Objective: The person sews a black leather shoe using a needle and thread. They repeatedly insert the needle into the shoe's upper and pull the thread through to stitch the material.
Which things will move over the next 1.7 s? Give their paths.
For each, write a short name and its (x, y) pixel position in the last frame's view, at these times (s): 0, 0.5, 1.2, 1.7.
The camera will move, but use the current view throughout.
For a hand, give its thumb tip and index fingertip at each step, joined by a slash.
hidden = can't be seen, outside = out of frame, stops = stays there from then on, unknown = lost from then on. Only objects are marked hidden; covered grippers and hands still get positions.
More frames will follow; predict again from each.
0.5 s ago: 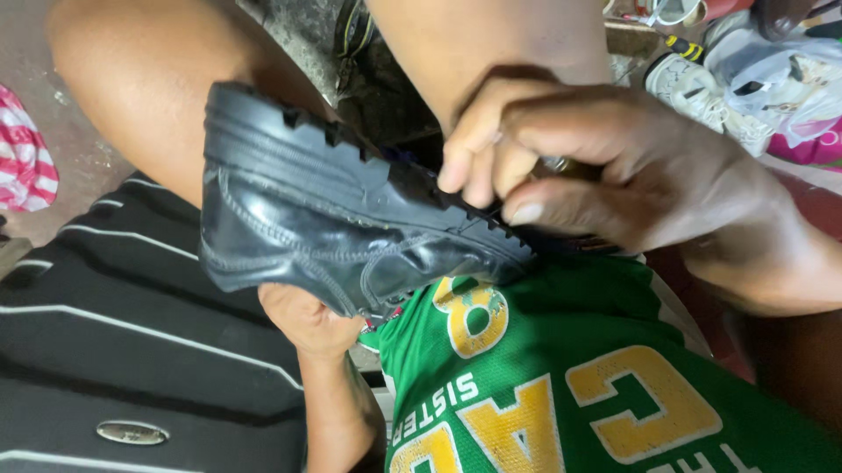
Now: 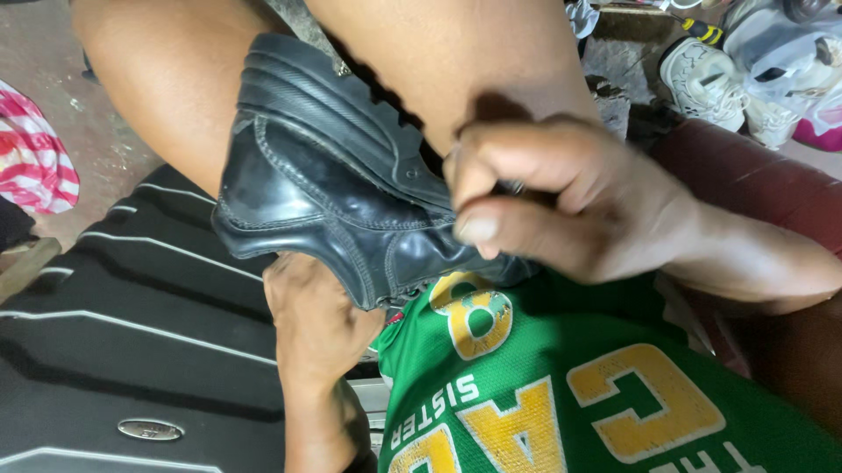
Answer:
black leather shoe: (353, 191) (335, 203) (344, 185) (323, 204)
sewing awl needle: (516, 189) (560, 146) (629, 78) (518, 214)
black thread: hidden hidden (500, 135) (463, 169)
left hand: (384, 282)/(369, 264) (408, 280)/(381, 261) (401, 260)/(399, 242) (374, 278)/(369, 236)
right hand: (472, 231)/(495, 240) (406, 268)/(444, 265) (654, 105)/(597, 139) (482, 247)/(476, 209)

